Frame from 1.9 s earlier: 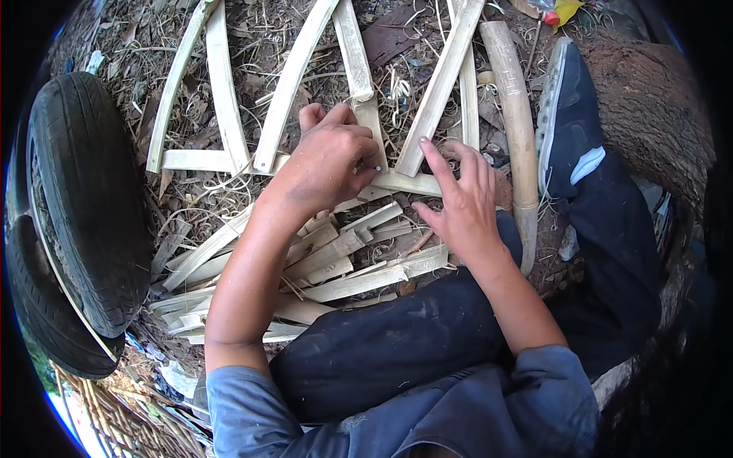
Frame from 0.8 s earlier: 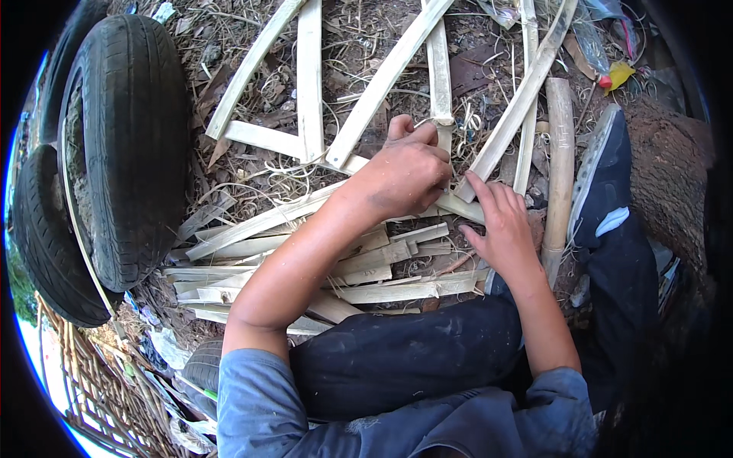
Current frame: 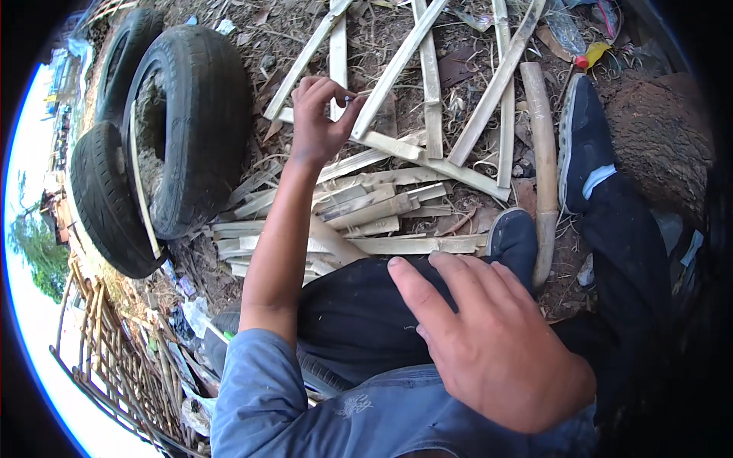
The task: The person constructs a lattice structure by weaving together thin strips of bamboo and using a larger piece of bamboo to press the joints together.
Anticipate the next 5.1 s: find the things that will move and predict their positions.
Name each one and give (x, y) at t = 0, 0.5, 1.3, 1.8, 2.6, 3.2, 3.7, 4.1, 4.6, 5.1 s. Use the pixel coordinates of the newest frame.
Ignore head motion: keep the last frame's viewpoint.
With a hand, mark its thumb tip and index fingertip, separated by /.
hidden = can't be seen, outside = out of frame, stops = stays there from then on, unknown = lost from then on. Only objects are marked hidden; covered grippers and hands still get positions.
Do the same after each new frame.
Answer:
bamboo strip lattice: (407, 57) (407, 57) (407, 57) (407, 57) (411, 53) (381, 5) outside outside outside outside
thick bamboo pole: (545, 172) (545, 172) (545, 172) (545, 172) (545, 172) (545, 172) (545, 172) (545, 172) (549, 159) (557, 184)
left hand: (360, 101)/(348, 102) (406, 220)/(395, 213) (357, 160)/(353, 169) (379, 163)/(377, 168) (386, 170)/(375, 162) (312, 152)/(291, 144) unknown
right hand: (425, 334)/(406, 269) outside (405, 183)/(408, 164) (382, 168)/(385, 160) (408, 156)/(411, 136) (415, 84)/(425, 71) unknown

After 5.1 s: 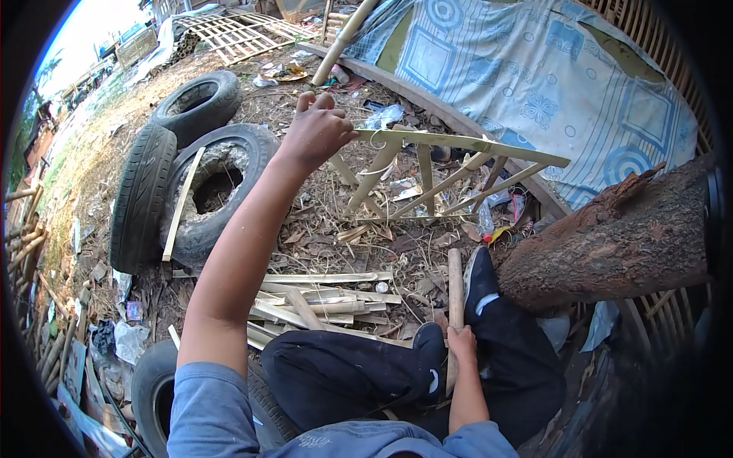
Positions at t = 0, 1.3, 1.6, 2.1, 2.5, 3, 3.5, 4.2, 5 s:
thick bamboo pole: (456, 315) (475, 198) (527, 168) (563, 165) (546, 166) (557, 152) (527, 164) (500, 179) (504, 163)
left hand: (354, 136)/(344, 135) (356, 133)/(352, 128) (352, 135)/(350, 128) (351, 133)/(352, 126) (357, 133)/(358, 125) (359, 133)/(359, 125) (360, 136)/(361, 129) (361, 133)/(363, 125) (370, 129)/(371, 121)
right hand: (449, 329)/(464, 330) (468, 256)/(489, 225) (486, 264)/(512, 230) (506, 245)/(537, 210) (507, 238)/(535, 195) (500, 227)/(540, 185) (486, 250)/(516, 205) (490, 236)/(512, 198) (488, 229)/(511, 190)

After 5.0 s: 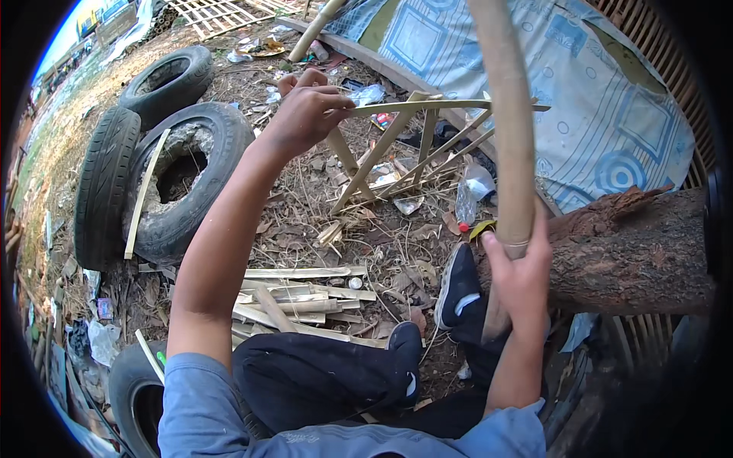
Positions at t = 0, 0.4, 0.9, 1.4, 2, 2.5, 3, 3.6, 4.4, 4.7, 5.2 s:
bamboo strip lattice: (421, 147) (422, 142) (427, 145) (446, 171) (422, 178) (410, 166) (354, 214) (367, 220) stops
thick bamboo pole: (515, 166) (550, 165) (594, 159) (481, 319) (471, 353) (454, 329) (444, 335) (440, 320) (436, 310) stops
left hand: (355, 111)/(356, 101) (350, 112)/(355, 103) (361, 115)/(363, 110) (392, 169)/(378, 167) (327, 150)/(319, 146) (345, 87)/(341, 76) (273, 192)/(275, 180) (322, 283)/(323, 253) (329, 319)/(324, 314) (335, 323)/(331, 316) (344, 286)/(339, 279)
right hand: (488, 239)/(518, 197) (517, 236)/(547, 199) (543, 227)/(574, 193) (455, 361)/(477, 342) (453, 386)/(471, 369) (446, 359)/(461, 341) (442, 361)/(459, 343) (434, 349)/(451, 336) (351, 425)/(330, 389) (411, 393)/(403, 358) (390, 334)/(388, 323)

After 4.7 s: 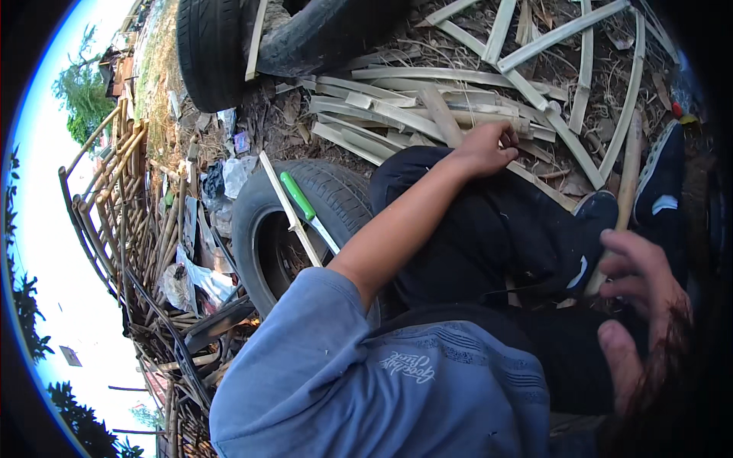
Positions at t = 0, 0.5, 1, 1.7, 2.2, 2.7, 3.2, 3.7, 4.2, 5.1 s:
left hand: (505, 154)/(501, 144) (522, 106)/(516, 97) (518, 115)/(511, 102) (520, 129)/(516, 119) (520, 129)/(516, 122) (521, 130)/(515, 121) (527, 111)/(519, 115) (526, 123)/(511, 113) (529, 133)/(516, 118) (529, 121)/(514, 108)
right hand: (584, 305)/(593, 238) (574, 190)/(571, 173) (553, 123)/(559, 117) (546, 120)/(550, 128) (560, 131)/(564, 131) (602, 194)/(606, 188) (596, 188)/(600, 185) (642, 48)/(647, 42) unknown

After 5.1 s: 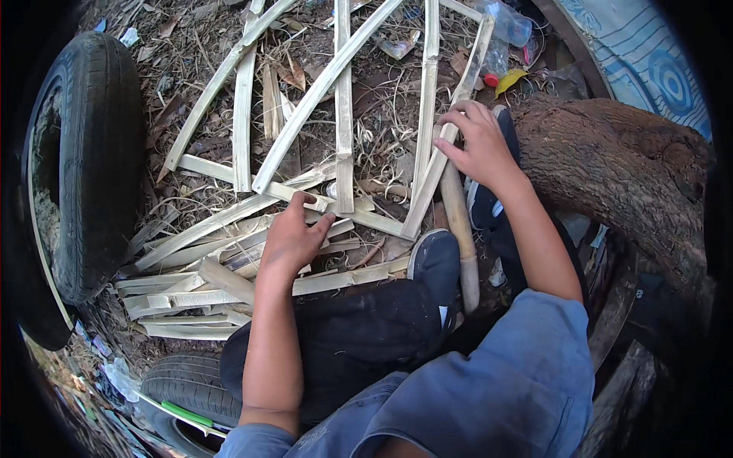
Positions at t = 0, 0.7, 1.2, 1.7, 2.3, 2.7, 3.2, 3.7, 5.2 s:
left hand: (327, 216)/(304, 202) (314, 212)/(308, 185) (314, 212)/(307, 185) (315, 212)/(307, 186) (371, 240)/(369, 211) (372, 243)/(376, 207) (370, 240)/(376, 208) (369, 244)/(376, 209) (343, 244)/(333, 208)
right hand: (437, 143)/(442, 123) (386, 206)/(402, 180) (405, 244)/(411, 227) (419, 259)/(421, 255) (402, 198)/(412, 187) (413, 192)/(415, 187) (427, 196)/(426, 192) (438, 200)/(439, 194) (379, 215)/(393, 216)

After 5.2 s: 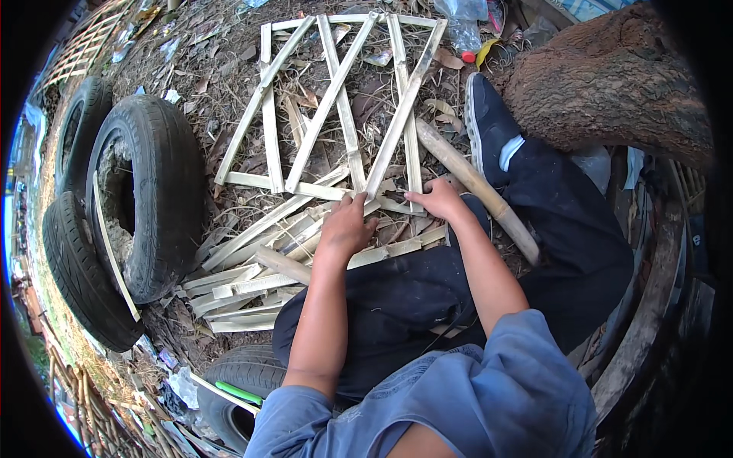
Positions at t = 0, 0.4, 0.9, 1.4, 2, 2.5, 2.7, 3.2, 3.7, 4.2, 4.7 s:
bamboo strip lattice: (336, 103) (334, 103) (332, 103) (330, 107) (344, 91) (323, 107) (320, 111) (319, 108) (312, 109) (310, 110) (316, 105)
left hand: (374, 222)/(361, 195) (370, 220)/(357, 198) (367, 221)/(352, 201) (347, 209)/(335, 206) (360, 186)/(359, 185) (333, 183)/(326, 181) (330, 187)/(319, 183) (325, 185)/(312, 175) (305, 185)/(304, 178) (303, 185)/(302, 175) (305, 181)/(310, 176)
right hand: (405, 197)/(421, 198) (405, 196)/(422, 196) (402, 200)/(420, 201) (405, 200)/(418, 199) (431, 172)/(436, 177) (409, 207)/(404, 204) (406, 219)/(405, 214) (425, 228)/(410, 201) (421, 196)/(377, 185) (438, 209)/(434, 181) (396, 245)/(398, 231)

